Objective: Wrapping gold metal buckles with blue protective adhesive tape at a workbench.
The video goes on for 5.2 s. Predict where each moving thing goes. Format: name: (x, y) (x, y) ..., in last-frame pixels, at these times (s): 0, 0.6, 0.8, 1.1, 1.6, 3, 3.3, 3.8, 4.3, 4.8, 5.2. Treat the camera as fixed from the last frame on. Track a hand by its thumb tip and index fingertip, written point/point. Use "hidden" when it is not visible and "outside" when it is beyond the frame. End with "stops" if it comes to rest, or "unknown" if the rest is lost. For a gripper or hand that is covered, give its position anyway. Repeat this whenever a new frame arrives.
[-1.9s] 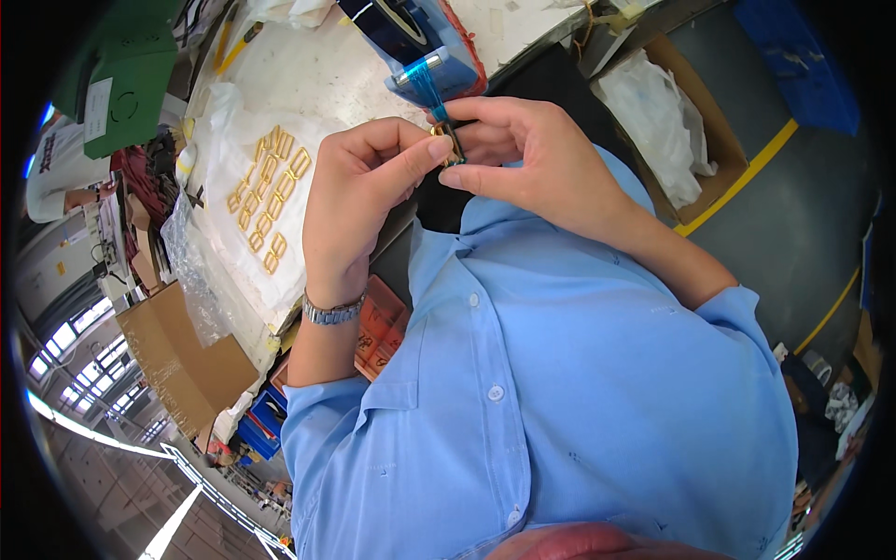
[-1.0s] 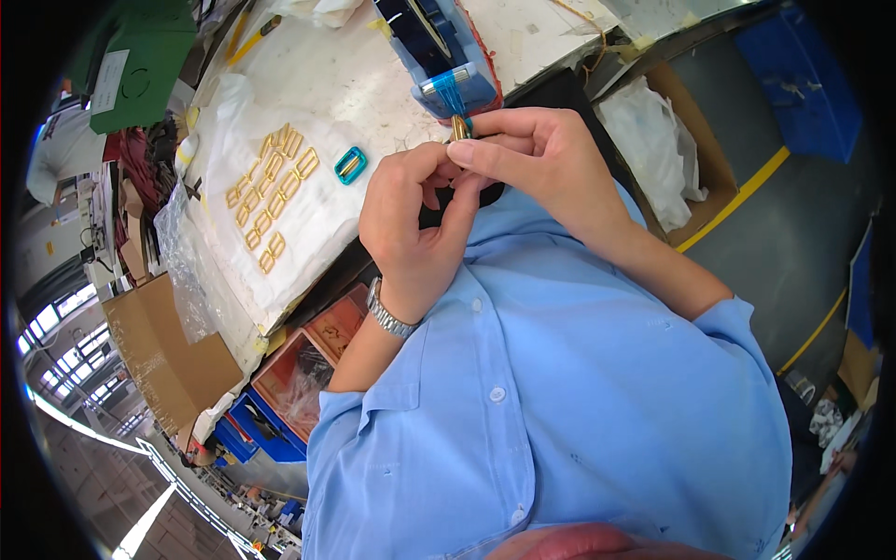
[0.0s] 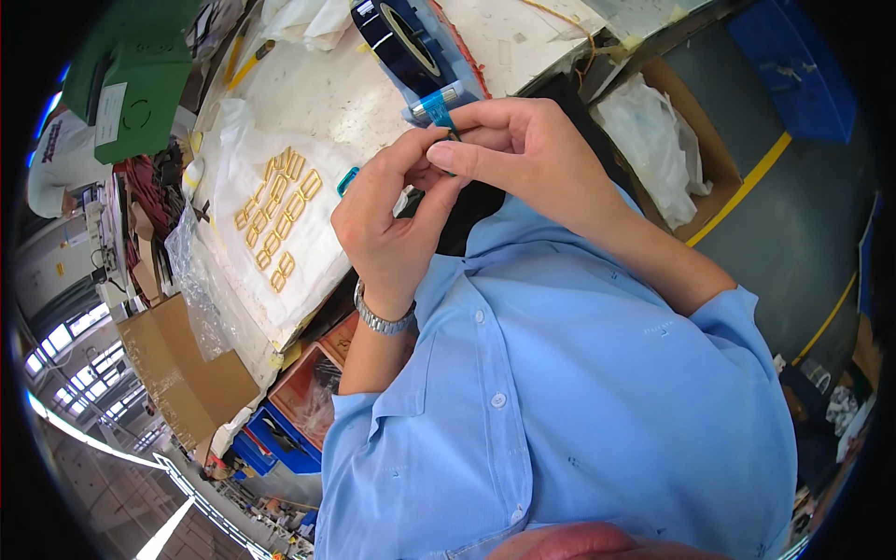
gold metal buckle: (452, 139) (456, 168) (456, 167) (456, 151) (448, 149) (474, 165) (463, 193) (439, 213) (423, 208) (377, 200) (352, 184)
left hand: (458, 166)/(434, 134) (461, 186)/(444, 182) (464, 175)/(452, 176) (447, 144)/(451, 153) (435, 130)/(438, 156) (477, 136)/(479, 164) (449, 161)/(463, 180) (435, 187)/(445, 207) (418, 206)/(413, 196) (392, 213)/(371, 183) (365, 196)/(347, 172)
right hand: (437, 153)/(431, 152) (446, 162)/(453, 183) (449, 147)/(453, 175) (479, 129)/(455, 164) (453, 184)/(436, 135) (485, 182)/(469, 134) (481, 213)/(449, 143) (453, 192)/(449, 201) (435, 198)/(455, 210) (404, 199)/(414, 217) (438, 215)/(425, 211)

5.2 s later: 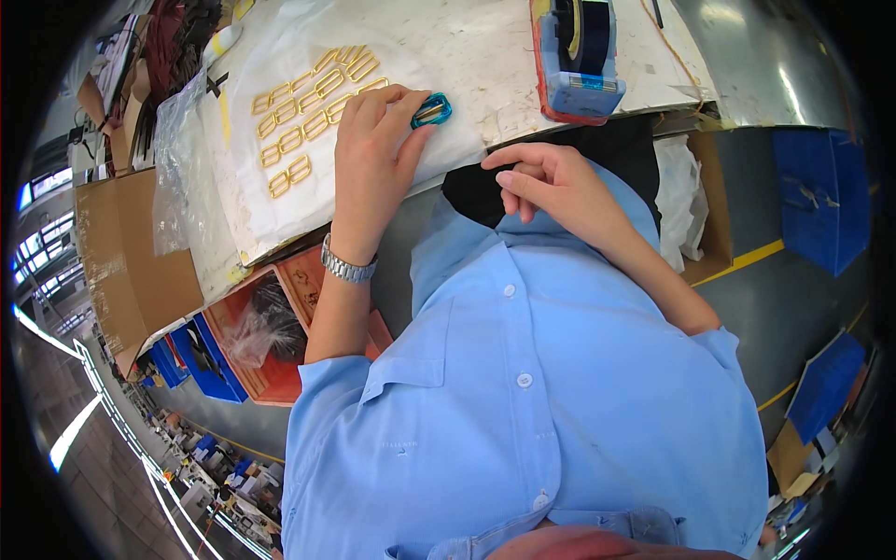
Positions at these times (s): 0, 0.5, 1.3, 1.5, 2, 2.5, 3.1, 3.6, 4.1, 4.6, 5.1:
gold metal buckle: (298, 171) (301, 162) (487, 107) (612, 19) (592, 31) (564, 178) (561, 181) (562, 176) (565, 163) (565, 148) (579, 132)
blue adhesive tape strip: (592, 83) (592, 83) (570, 79) (576, 77) (591, 101) (587, 138) (586, 138) (584, 127) (586, 115) (578, 97) (591, 96)
left hand: (427, 129)/(423, 96) (303, 167)/(299, 160) (451, 101)/(461, 92) (597, 12)/(605, 12) outside/(560, 1) (549, 191)/(546, 174) (553, 204)/(546, 194) (554, 194)/(544, 189) (556, 170)/(547, 165) (558, 134)/(552, 143) (563, 172)/(560, 155)
right hand: (502, 181)/(483, 171) (631, 120)/(625, 127) (585, 79)/(599, 78) (581, 78)/(594, 80) (597, 121)/(589, 114) (585, 208)/(565, 197) (582, 219)/(559, 183) (571, 219)/(566, 154) (563, 202)/(574, 127) (556, 181)/(562, 130) (578, 154)/(561, 141)

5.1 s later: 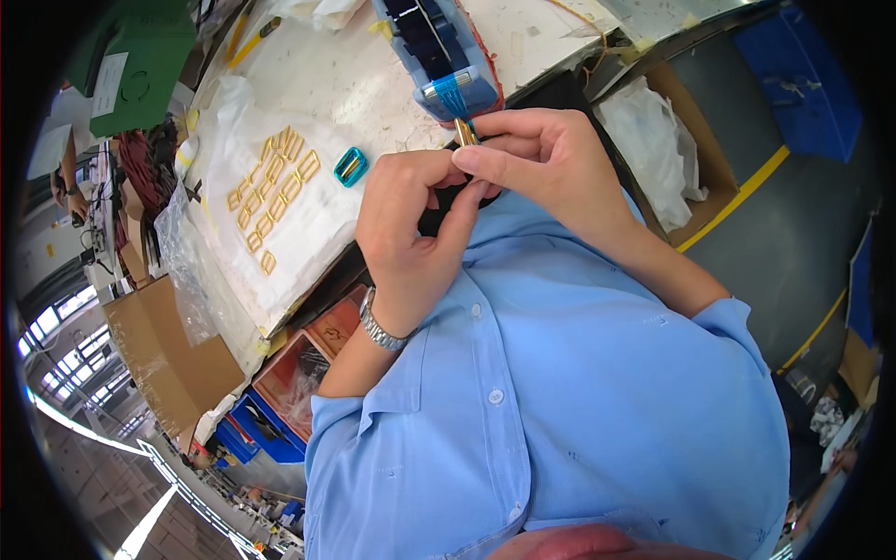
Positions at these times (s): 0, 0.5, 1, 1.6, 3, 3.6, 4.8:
gold metal buckle: (465, 136) (459, 141) (468, 155) (466, 127) (492, 184) (473, 197) (447, 200)
left hand: (473, 178)/(456, 165) (480, 171)/(470, 172) (477, 163)/(465, 160) (460, 125)/(454, 128) (471, 173)/(484, 178) (467, 190)/(461, 183) (450, 203)/(442, 207)
right hand: (461, 160)/(458, 150) (456, 156)/(460, 166) (456, 135)/(468, 160) (479, 105)/(456, 122) (495, 161)/(489, 168) (484, 182)/(484, 177) (459, 184)/(456, 189)

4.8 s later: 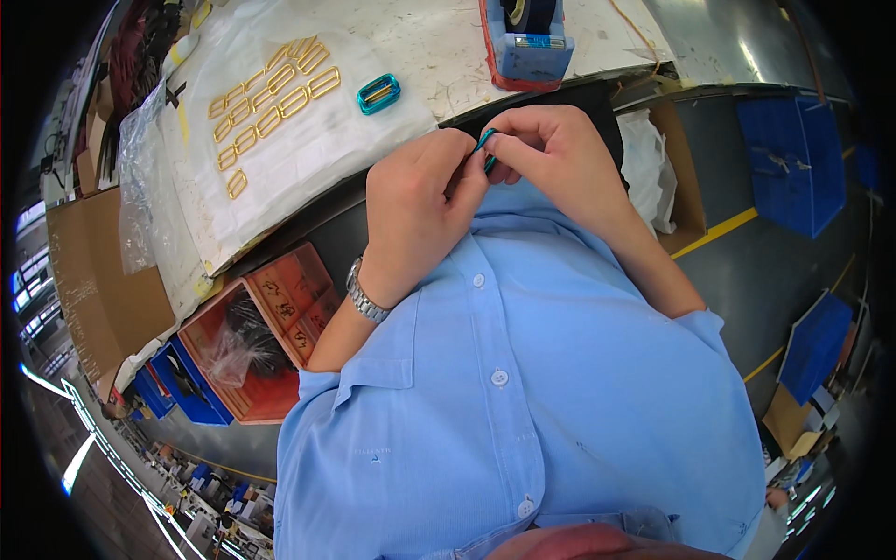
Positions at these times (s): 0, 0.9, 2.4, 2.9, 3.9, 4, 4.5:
gold metal buckle: (486, 151) (485, 151) (466, 138) (371, 86) (379, 86) stops
gold metal buckle: (237, 183) (237, 183) (237, 183) (237, 183) (238, 180) (234, 183) (217, 172)
left hand: (478, 158)/(468, 160) (473, 155)/(470, 167) (464, 159)/(460, 117) (371, 105)/(371, 70) (241, 189)/(239, 178) (238, 193)/(235, 179) (213, 170)/(209, 164)
right hand: (492, 142)/(483, 147) (497, 149)/(490, 130) (478, 128)/(470, 137) (467, 140)/(450, 140) (551, 40)/(558, 43) (537, 44)/(551, 45) (527, 46)/(542, 46)

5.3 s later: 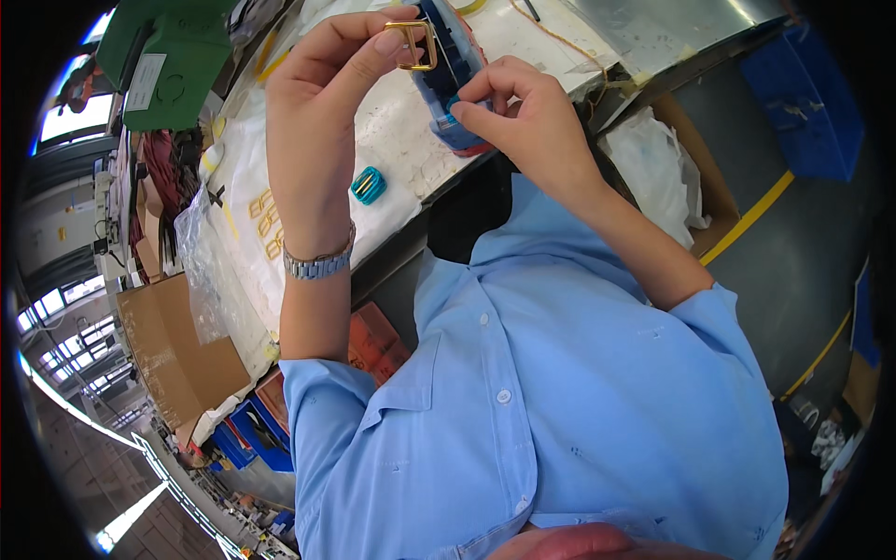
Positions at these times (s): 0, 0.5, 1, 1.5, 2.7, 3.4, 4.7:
gold metal buckle: (410, 45) (461, 184) (471, 185) (479, 184) (453, 188) (469, 195) (482, 194)
blue adhesive tape strip: (455, 109) (484, 156) (475, 149) (472, 141) (473, 145) stops
left hand: (386, 37)/(401, 29) (442, 186)/(449, 185) (466, 200)/(454, 194) (478, 199)/(463, 202) (432, 185)/(435, 189) (448, 190)/(452, 193) (478, 211)/(460, 214)
right hand: (458, 112)/(465, 109) (504, 192)/(498, 196) (499, 199)/(483, 193) (494, 212)/(477, 181) (489, 191)/(480, 193) (498, 206)/(476, 200) (496, 208)/(467, 183)

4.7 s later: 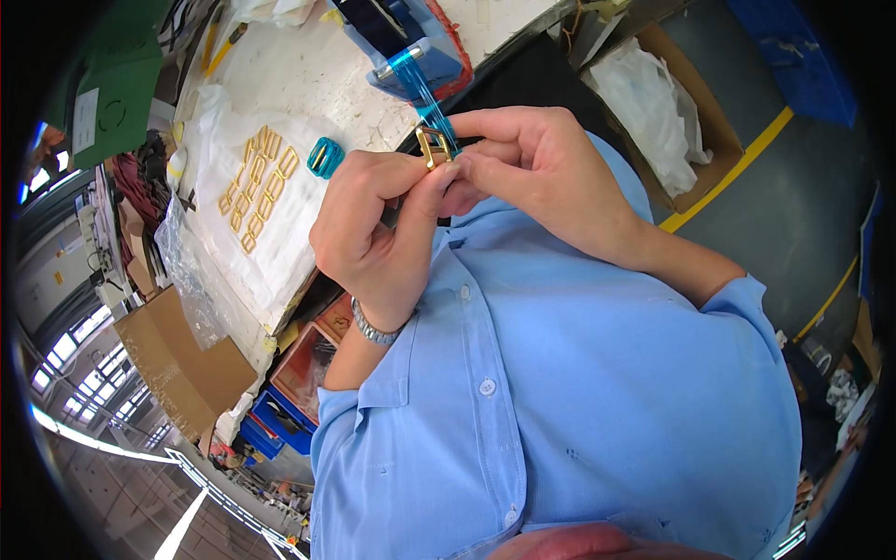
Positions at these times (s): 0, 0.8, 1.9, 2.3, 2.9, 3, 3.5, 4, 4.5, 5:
gold metal buckle: (435, 148) (427, 141) (430, 115) (427, 106) (425, 88) (423, 86) (430, 96) (448, 129) (433, 104) (426, 95)
blue adhesive tape strip: (426, 98) (420, 93) (413, 76) (413, 69) (412, 65) (411, 65) (412, 71) (419, 77) (413, 71) (408, 71)
left hand: (443, 168)/(420, 176) (424, 149)/(415, 157) (418, 93)/(417, 113) (414, 83)/(422, 117) (429, 117)/(420, 122) (451, 132)/(423, 113) (459, 124)/(441, 123) (455, 146)/(443, 143) (432, 113)/(431, 109) (417, 97)/(421, 103)
right hand: (462, 162)/(427, 138) (454, 171)/(432, 112) (432, 148)/(419, 94) (429, 137)/(413, 86) (425, 115)/(416, 84) (423, 109)/(414, 88) (434, 111)/(423, 116) (435, 121)/(437, 133) (431, 85)/(428, 108) (431, 119)/(418, 117)

